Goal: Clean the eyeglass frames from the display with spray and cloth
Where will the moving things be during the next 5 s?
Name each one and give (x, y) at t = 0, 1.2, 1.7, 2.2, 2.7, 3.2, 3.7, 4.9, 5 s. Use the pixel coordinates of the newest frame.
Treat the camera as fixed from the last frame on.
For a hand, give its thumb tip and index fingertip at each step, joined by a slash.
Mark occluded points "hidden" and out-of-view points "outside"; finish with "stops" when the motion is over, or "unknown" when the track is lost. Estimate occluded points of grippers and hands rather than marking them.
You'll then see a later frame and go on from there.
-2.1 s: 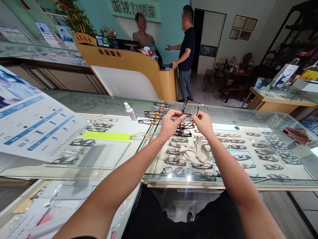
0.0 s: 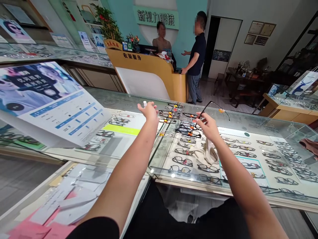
black round eyeglasses: (205, 113) (206, 111) (207, 110) (198, 116) (200, 113) (203, 112) (204, 112) (216, 108) (216, 108)
small white spray bottle: (146, 107) (184, 113) (190, 114) (188, 114) (186, 113) (166, 105) (145, 107) (148, 112) (148, 112)
left hand: (153, 103)/(139, 101) (184, 98)/(184, 108) (189, 107)/(191, 112) (190, 107)/(188, 116) (183, 101)/(188, 114) (165, 94)/(167, 102) (152, 107)/(149, 105) (195, 121)/(188, 128) (199, 126)/(191, 133)
right hand: (196, 118)/(195, 115) (205, 111)/(197, 113) (206, 111)/(198, 112) (198, 117)/(191, 123) (200, 114)/(192, 117) (204, 111)/(195, 113) (204, 111)/(196, 113) (217, 106)/(209, 107) (217, 106)/(210, 107)

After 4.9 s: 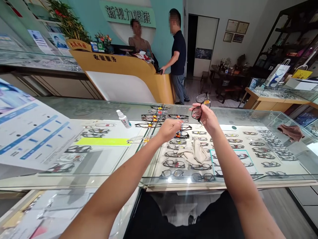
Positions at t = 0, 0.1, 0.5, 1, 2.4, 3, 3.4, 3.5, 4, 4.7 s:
black round eyeglasses: (199, 106) (199, 106) (199, 106) (198, 107) (188, 112) (186, 113) (187, 112) (188, 112) (187, 112) (187, 121)
beige cleaning cloth: (197, 154) (197, 154) (197, 154) (197, 154) (186, 134) (182, 125) (185, 125) (184, 124) (183, 124) (180, 118)
left hand: (180, 121)/(174, 130) (186, 126)/(178, 134) (194, 134)/(186, 140) (196, 146)/(194, 145) (188, 119)/(186, 126) (185, 117)/(184, 119) (185, 120)/(186, 122) (188, 122)/(187, 121) (182, 114)/(187, 118) (177, 111)/(183, 116)
right hand: (200, 104)/(193, 105) (200, 104)/(193, 105) (199, 104)/(192, 107) (198, 105)/(191, 108) (185, 112)/(183, 121) (183, 113)/(177, 122) (187, 112)/(179, 113) (186, 112)/(178, 113) (187, 111)/(179, 115) (185, 118)/(184, 128)

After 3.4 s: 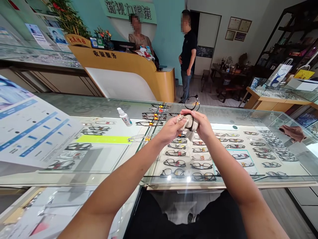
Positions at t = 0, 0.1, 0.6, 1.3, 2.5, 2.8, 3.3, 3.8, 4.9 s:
black round eyeglasses: (189, 112) (190, 111) (189, 111) (189, 120) (188, 122) (187, 122) (182, 125) (188, 121) (195, 112)
beige cleaning cloth: (188, 125) (187, 124) (186, 123) (183, 117) (181, 119) (181, 119) (178, 120) (180, 119) (182, 114)
left hand: (188, 119)/(188, 121) (190, 122)/(189, 120) (184, 114)/(189, 118) (180, 110)/(185, 115) (185, 120)/(182, 116) (189, 120)/(183, 118) (183, 112)/(178, 118) (185, 117)/(182, 116) (174, 105)/(180, 107)
right hand: (189, 111)/(181, 112) (189, 111)/(180, 112) (189, 110)/(181, 114) (187, 118)/(185, 127) (186, 119)/(186, 128) (185, 120)/(185, 129) (180, 124)/(180, 134) (187, 118)/(187, 129) (196, 108)/(192, 118)

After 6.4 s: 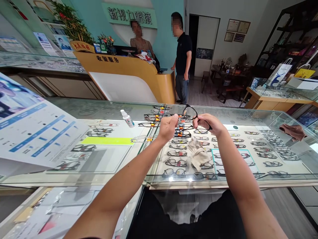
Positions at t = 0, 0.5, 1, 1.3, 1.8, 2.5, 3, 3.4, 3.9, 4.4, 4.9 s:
black round eyeglasses: (196, 119) (195, 121) (195, 122) (195, 123) (183, 68) (188, 65) (194, 68) (194, 71) stops
left hand: (177, 114)/(173, 127) (179, 114)/(178, 121) (192, 127)/(185, 108) (193, 127)/(186, 110) (179, 84)/(156, 53) (186, 79)/(159, 49) (185, 79)/(167, 58) (187, 82)/(169, 58) (188, 80)/(169, 54) (187, 81)/(169, 55) (187, 82)/(169, 56)
right hand: (196, 116)/(195, 126) (194, 118)/(195, 129) (194, 120)/(196, 131) (194, 120)/(195, 131) (214, 79)/(215, 66) (208, 82)/(218, 63) (210, 81)/(218, 68) (209, 86)/(211, 75) (205, 89)/(207, 79) stops

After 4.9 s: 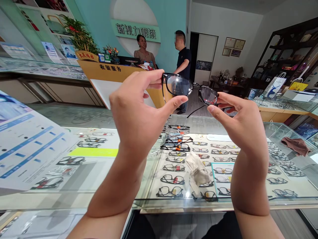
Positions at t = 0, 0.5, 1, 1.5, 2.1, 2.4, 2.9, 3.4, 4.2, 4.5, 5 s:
black round eyeglasses: (195, 89) (192, 85) (194, 85) (196, 85) (196, 83) (193, 81) (193, 75) (200, 83) (196, 84) (190, 84) (202, 90)
left hand: (189, 98)/(170, 73) (185, 95)/(165, 78) (184, 96)/(167, 80) (188, 101)/(164, 75) (185, 101)/(164, 74) (188, 97)/(170, 75) (186, 96)/(156, 63) (194, 104)/(155, 62) (196, 109)/(155, 59) (188, 98)/(148, 58) (183, 87)/(189, 87)
right hand: (208, 106)/(210, 97) (210, 99)/(217, 84) (212, 96)/(221, 80) (213, 101)/(216, 82) (213, 99)/(219, 78) (212, 95)/(224, 67) (223, 91)/(231, 58) (239, 83)/(229, 71) (237, 83)/(219, 68) (231, 84)/(214, 79) (211, 100)/(200, 78)

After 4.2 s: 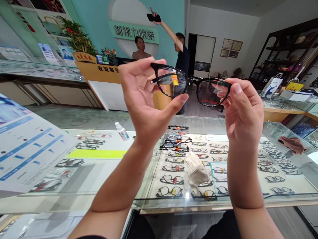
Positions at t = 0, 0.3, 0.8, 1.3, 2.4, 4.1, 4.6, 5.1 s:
black round eyeglasses: (193, 86) (187, 86) (199, 92) (199, 105) (171, 116) (143, 146) stops
thin dark-rimmed eyeglasses: hidden hidden hidden hidden (140, 137) (148, 134) (187, 125) (194, 131)
left hand: (193, 110)/(154, 63) (185, 99)/(147, 62) (181, 89)/(187, 89) (186, 94)/(195, 103) unknown
right hand: (232, 85)/(215, 71) (226, 85)/(210, 81) (207, 101)/(197, 81) (194, 117)/(187, 95) (173, 125)/(179, 121) (151, 133)/(152, 134) (187, 127)/(189, 125) (197, 130)/(193, 129)

